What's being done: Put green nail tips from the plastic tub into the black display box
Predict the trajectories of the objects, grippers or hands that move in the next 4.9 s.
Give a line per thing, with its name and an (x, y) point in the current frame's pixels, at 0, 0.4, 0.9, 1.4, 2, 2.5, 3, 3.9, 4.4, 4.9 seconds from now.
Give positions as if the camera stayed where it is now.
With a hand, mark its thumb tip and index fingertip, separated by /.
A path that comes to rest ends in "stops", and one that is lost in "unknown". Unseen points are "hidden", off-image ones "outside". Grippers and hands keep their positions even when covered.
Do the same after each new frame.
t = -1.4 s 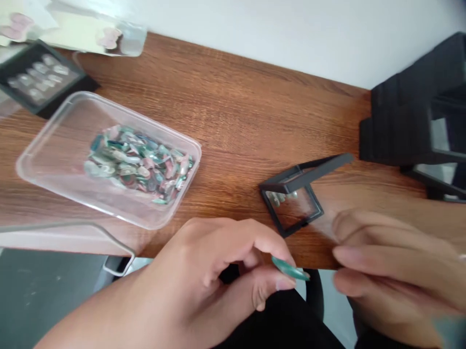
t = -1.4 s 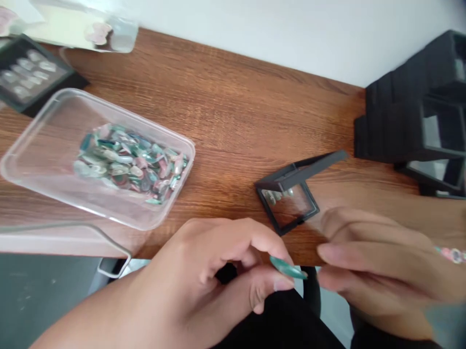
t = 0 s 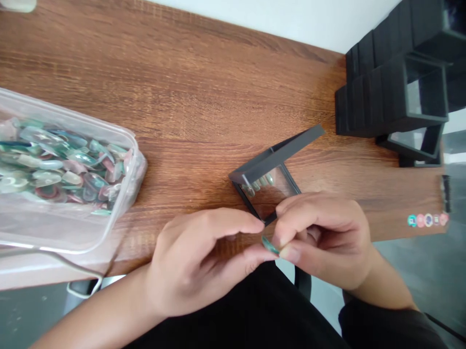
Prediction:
green nail tip: (270, 245) (269, 246) (269, 247) (259, 257) (245, 273) hidden hidden outside (294, 258) (285, 234)
pale pink translucent nail tip: hidden hidden (278, 244) (274, 236) (293, 230) hidden hidden hidden hidden hidden
left hand: (271, 262)/(261, 234) (256, 267)/(271, 245) (274, 266)/(281, 240) (274, 265)/(267, 248) (266, 294)/(264, 266) unknown
right hand: (276, 252)/(275, 253) (267, 248)/(269, 251) (272, 242)/(275, 244) (271, 239)/(277, 244) (291, 233)/(299, 237) (294, 253)/(300, 259) unknown

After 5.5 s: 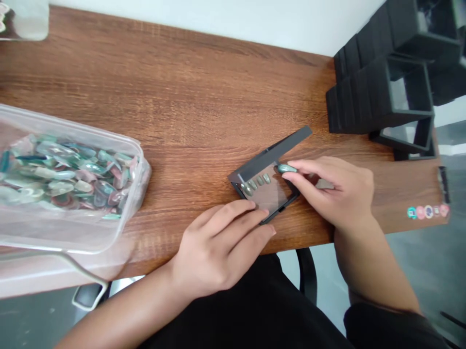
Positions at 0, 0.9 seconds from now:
right hand: (289, 174)/(290, 171) (282, 179)/(278, 169)

